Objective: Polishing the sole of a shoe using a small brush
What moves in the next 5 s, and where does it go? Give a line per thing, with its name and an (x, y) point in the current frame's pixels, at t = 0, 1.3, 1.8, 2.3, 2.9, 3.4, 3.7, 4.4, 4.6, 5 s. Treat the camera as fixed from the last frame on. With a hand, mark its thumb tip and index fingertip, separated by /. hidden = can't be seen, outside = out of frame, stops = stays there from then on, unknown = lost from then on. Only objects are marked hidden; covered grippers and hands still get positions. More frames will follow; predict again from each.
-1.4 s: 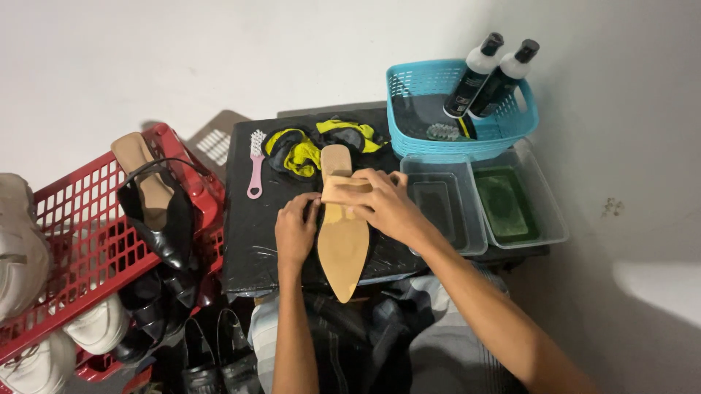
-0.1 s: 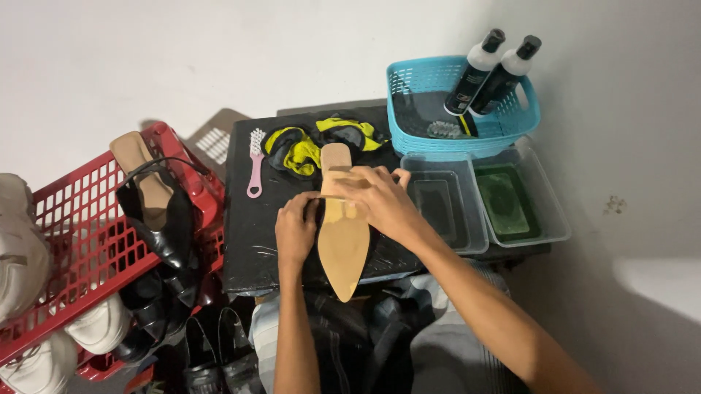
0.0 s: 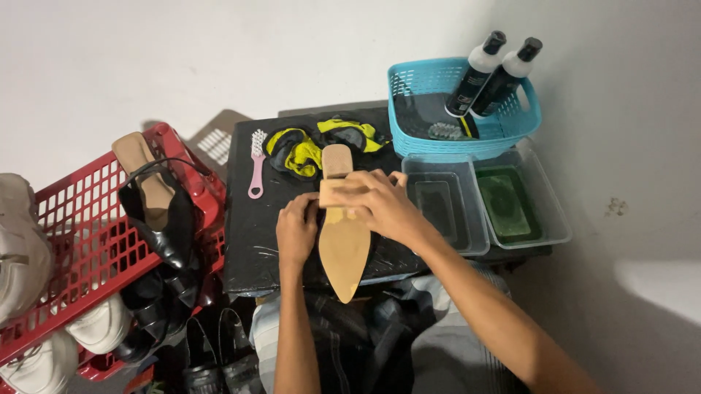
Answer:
wooden shoe brush: (350, 194) (352, 192) (354, 186) (349, 191) (361, 185) (365, 183) (364, 184) (362, 191) stops
right hand: (352, 212)/(336, 199) (353, 212)/(335, 197) (356, 209)/(334, 191) (359, 211)/(338, 200) (363, 202)/(346, 189) (367, 205)/(349, 187) (366, 205)/(348, 181) (373, 210)/(345, 192) (374, 209)/(348, 193) (373, 212)/(355, 199)

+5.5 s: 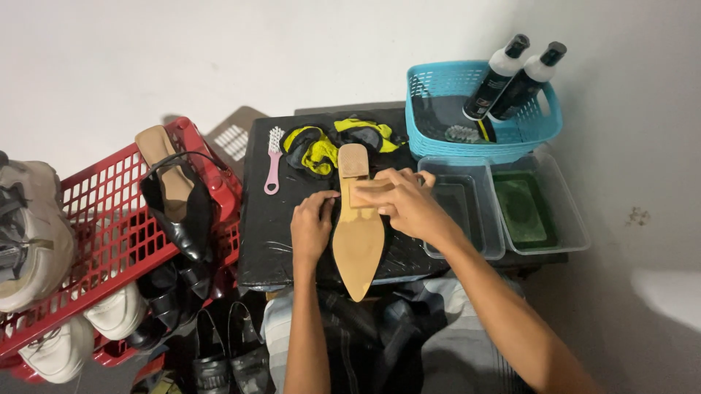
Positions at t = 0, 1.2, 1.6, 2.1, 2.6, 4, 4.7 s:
right hand: (383, 211)/(359, 192) (370, 210)/(350, 190) (365, 210)/(350, 193) (364, 206)/(348, 195) (362, 209)/(354, 200) (369, 208)/(350, 197) (368, 211)/(348, 195)

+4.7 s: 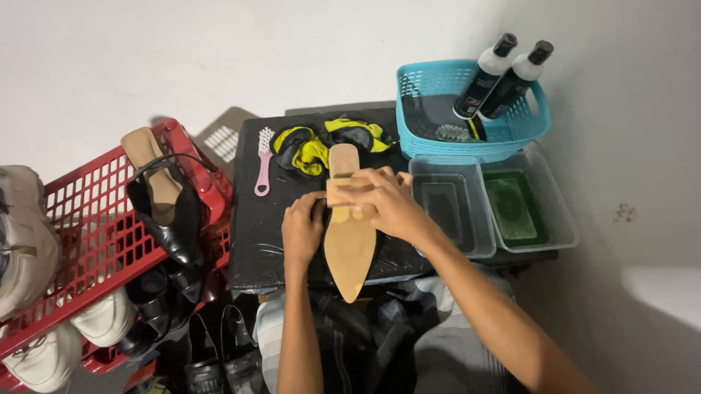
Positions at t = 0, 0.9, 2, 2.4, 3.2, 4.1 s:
right hand: (359, 211)/(339, 196) (361, 202)/(344, 186) (360, 207)/(339, 189) (360, 206)/(341, 191) (365, 206)/(368, 200) (367, 206)/(359, 196)

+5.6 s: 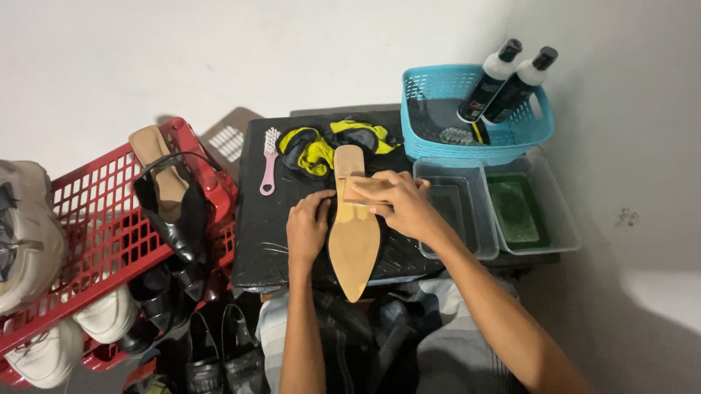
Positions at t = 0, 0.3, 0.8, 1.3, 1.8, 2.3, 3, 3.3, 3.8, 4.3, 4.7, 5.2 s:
right hand: (369, 208)/(356, 191) (367, 210)/(355, 191) (365, 211)/(358, 195) (367, 204)/(367, 187) (362, 208)/(350, 196) (358, 209)/(349, 197) (363, 211)/(343, 198) (369, 209)/(349, 201) (365, 209)/(346, 195) (367, 206)/(353, 197) (367, 202)/(356, 193) (375, 205)/(363, 192)

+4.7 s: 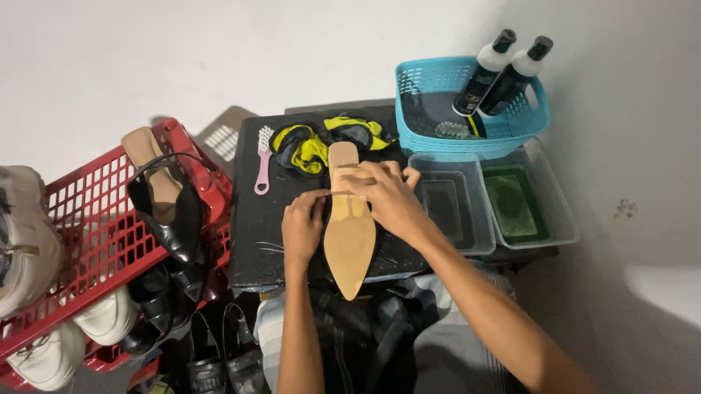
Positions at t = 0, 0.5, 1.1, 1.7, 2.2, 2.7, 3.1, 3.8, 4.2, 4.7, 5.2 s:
right hand: (362, 199)/(351, 190) (371, 202)/(358, 189) (366, 200)/(370, 196) (363, 210)/(351, 199) (363, 204)/(357, 195) (358, 203)/(346, 191) (357, 203)/(348, 193) (354, 205)/(343, 188) (364, 205)/(340, 189) (365, 201)/(345, 184) (369, 206)/(345, 192)

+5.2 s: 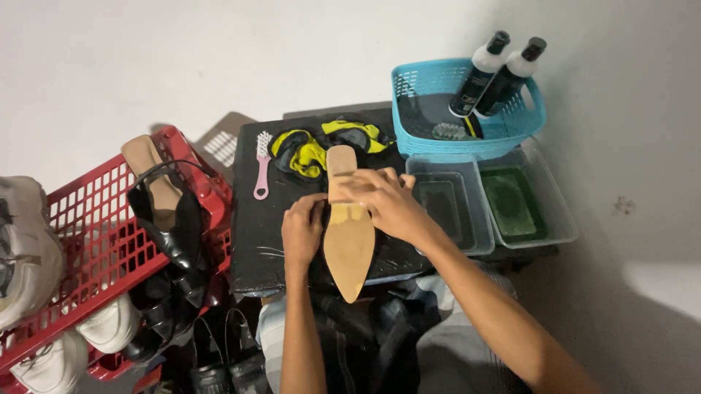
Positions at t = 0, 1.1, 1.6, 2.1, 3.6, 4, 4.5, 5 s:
right hand: (367, 208)/(343, 195) (355, 211)/(344, 197) (354, 214)/(340, 199) (353, 206)/(339, 192) (364, 206)/(348, 195) (359, 211)/(340, 198) stops

